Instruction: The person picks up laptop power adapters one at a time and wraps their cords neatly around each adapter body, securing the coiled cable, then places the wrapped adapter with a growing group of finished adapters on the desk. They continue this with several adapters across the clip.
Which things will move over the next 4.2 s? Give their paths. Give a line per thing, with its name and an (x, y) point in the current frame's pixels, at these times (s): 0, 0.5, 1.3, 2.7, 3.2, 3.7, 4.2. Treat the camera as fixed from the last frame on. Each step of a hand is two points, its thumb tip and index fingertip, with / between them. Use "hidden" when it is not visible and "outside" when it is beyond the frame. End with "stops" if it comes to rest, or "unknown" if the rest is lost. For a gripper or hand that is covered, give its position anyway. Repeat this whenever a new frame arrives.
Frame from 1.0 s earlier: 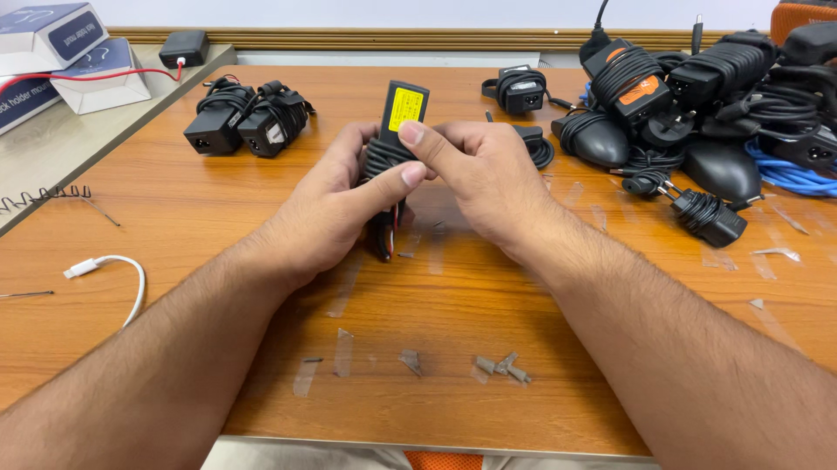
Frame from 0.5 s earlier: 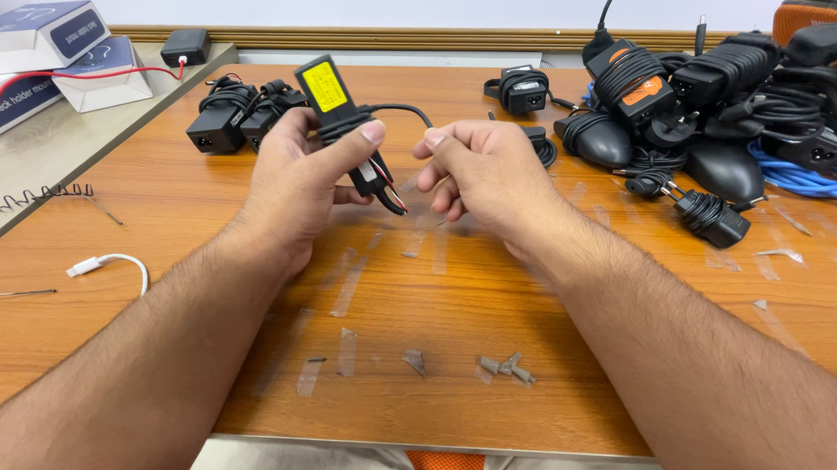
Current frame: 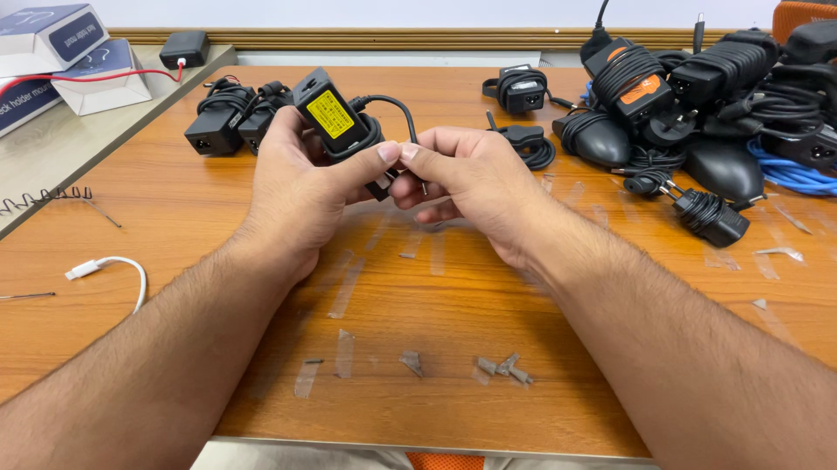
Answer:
black power adapter with yellow label and wrapped cord: (351, 137) (327, 121) (323, 117) (353, 143) (352, 144) (347, 147) (343, 143)
left hand: (388, 147)/(349, 118) (348, 108)/(344, 115) (321, 94)/(344, 112) (373, 132)/(363, 133) (377, 135)/(362, 134) (369, 138)/(365, 143) (365, 132)/(360, 141)
right hand: (407, 146)/(398, 169) (411, 135)/(396, 156) (425, 129)/(423, 94) (423, 154)/(422, 136) (421, 166)/(417, 152) (401, 195)/(400, 168) (405, 199)/(399, 157)

